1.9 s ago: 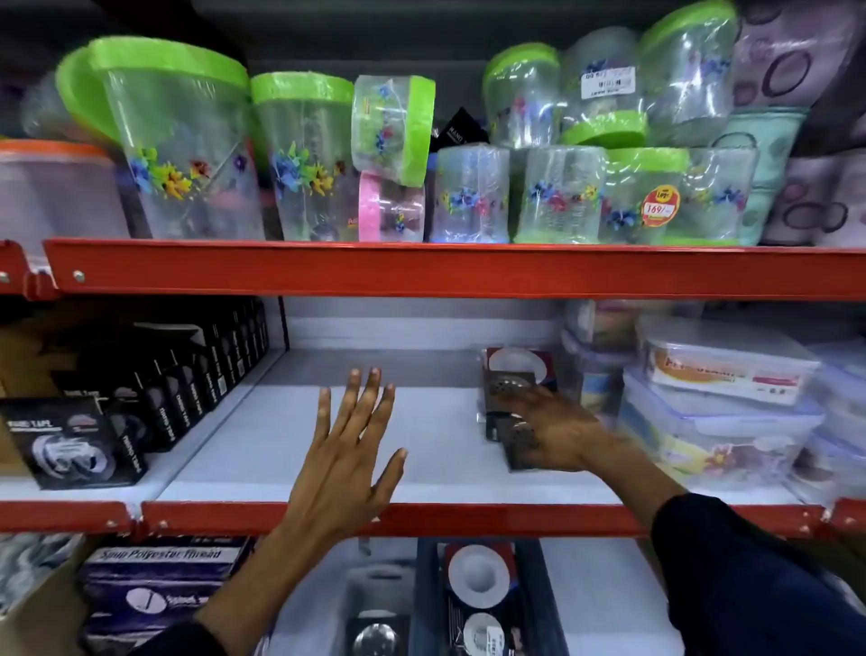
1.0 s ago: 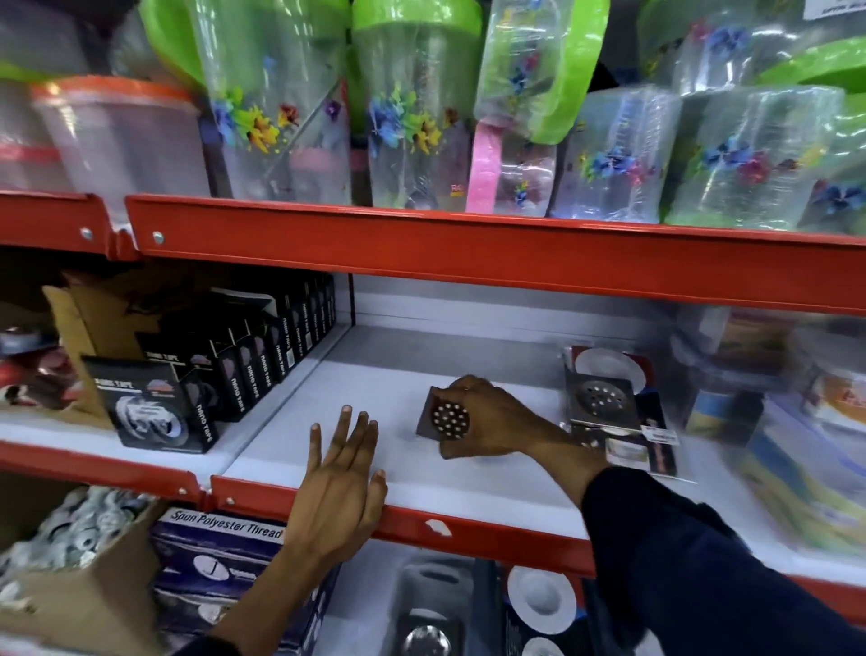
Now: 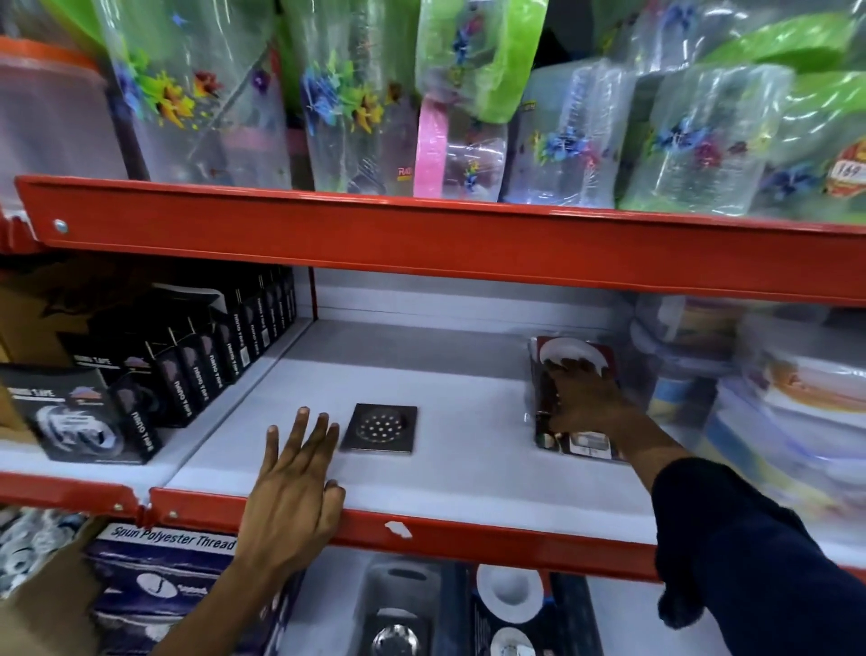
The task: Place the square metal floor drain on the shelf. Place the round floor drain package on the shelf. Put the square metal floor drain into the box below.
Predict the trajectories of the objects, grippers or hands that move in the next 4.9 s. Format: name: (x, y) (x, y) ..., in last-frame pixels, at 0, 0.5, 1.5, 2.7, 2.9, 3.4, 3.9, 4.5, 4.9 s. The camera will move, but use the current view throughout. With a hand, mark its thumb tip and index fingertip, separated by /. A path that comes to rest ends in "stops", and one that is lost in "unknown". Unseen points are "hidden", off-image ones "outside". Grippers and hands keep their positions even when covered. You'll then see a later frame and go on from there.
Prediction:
square metal floor drain: (562, 394) (491, 373) (393, 428) (393, 428) (393, 428) (393, 428) (393, 428) (378, 428) (375, 420)
round floor drain package: (578, 396) (578, 396) (578, 396) (587, 445) (583, 457) (580, 437) (580, 447) stops
left hand: (333, 482)/(330, 426) (334, 482)/(332, 426) (386, 462)/(381, 392) (563, 459)/(547, 448) (556, 465)/(544, 471) (552, 423)/(537, 428) (557, 450)/(531, 444) (318, 461)/(317, 404) (305, 472)/(305, 409)
right hand: (546, 428)/(545, 371) (484, 417)/(481, 365) (446, 427)/(463, 359) (613, 464)/(630, 458) (609, 482)/(636, 478) (616, 433)/(633, 424) (615, 465)/(641, 446) (380, 460)/(389, 394) (371, 452)/(384, 385)

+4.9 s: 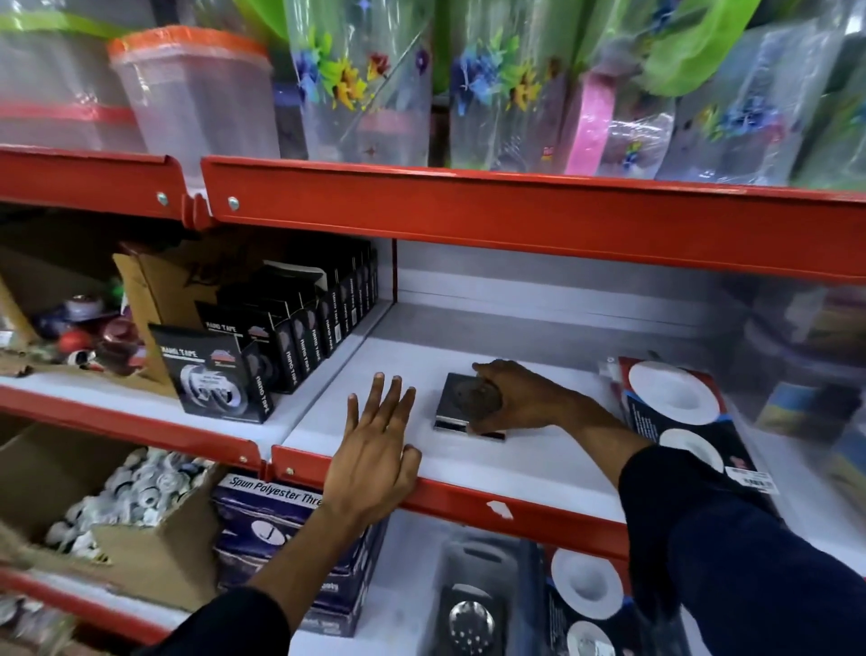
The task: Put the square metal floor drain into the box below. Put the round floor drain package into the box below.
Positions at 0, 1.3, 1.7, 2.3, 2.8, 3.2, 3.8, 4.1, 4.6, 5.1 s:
square metal floor drain: hidden (474, 417) (474, 417) (465, 408) (486, 556) (469, 618) (472, 629) stops
square metal floor drain: (470, 402) (461, 626) (479, 638) (479, 638) (479, 638) hidden hidden hidden hidden hidden
round floor drain package: (687, 436) (687, 436) (687, 436) (687, 436) (687, 436) (687, 436) (687, 436) (687, 436) (688, 447) (745, 477)
left hand: (410, 445)/(408, 385) (414, 445)/(406, 392) (418, 448)/(408, 392) (414, 445)/(408, 387) (417, 448)/(407, 393) (412, 447)/(404, 393) (411, 448)/(404, 396) (468, 458)/(453, 399) (661, 452)/(638, 423) (660, 493)/(645, 455)
right hand: (467, 432)/(475, 369) (465, 648)/(456, 580) (459, 503)/(457, 443) (453, 428)/(469, 374) (471, 611)/(478, 500) outside/(469, 571) (469, 619)/(456, 589) (531, 479)/(559, 406) (737, 459)/(761, 431) (812, 512)/(804, 473)

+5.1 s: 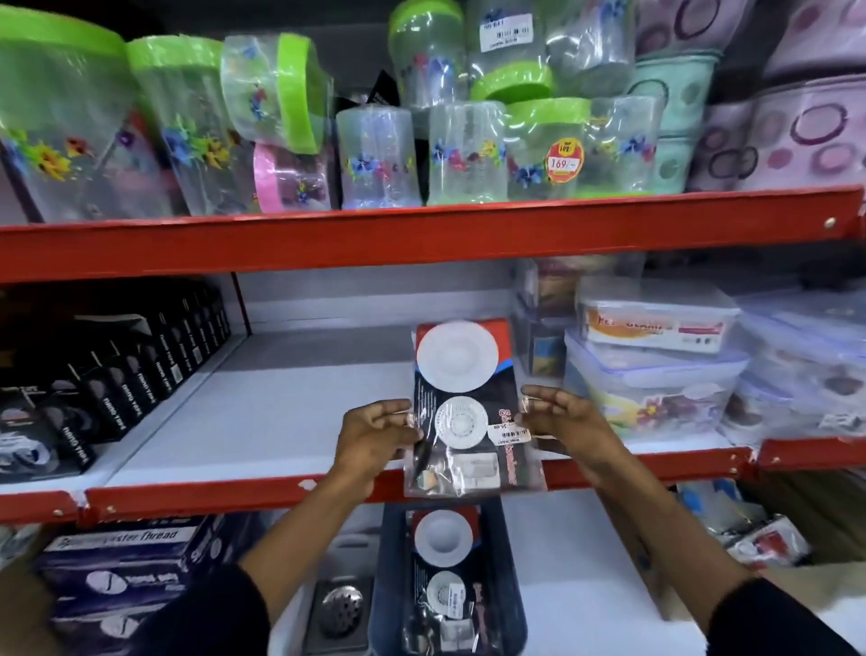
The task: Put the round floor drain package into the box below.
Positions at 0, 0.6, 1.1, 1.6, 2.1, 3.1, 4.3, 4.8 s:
round floor drain package: (468, 408) (457, 603) (444, 577) (420, 577) (420, 577) (420, 577) hidden hidden
round floor drain package: hidden (471, 409) (471, 409) (471, 409) (464, 407) (455, 493) (449, 583) (446, 583)
left hand: (420, 437)/(411, 412) (403, 645)/(397, 630) (403, 605)/(404, 589) (411, 539)/(415, 514) (451, 414)/(430, 385) (396, 535)/(390, 518) (421, 608)/(410, 565) (334, 623)/(343, 612)
right hand: (516, 422)/(517, 397) (522, 642)/(521, 627) (489, 598)/(498, 578) (500, 522)/(484, 506) (470, 414)/(486, 385) (507, 541)/(506, 525) (483, 611)/(481, 564) (449, 630)/(441, 586)

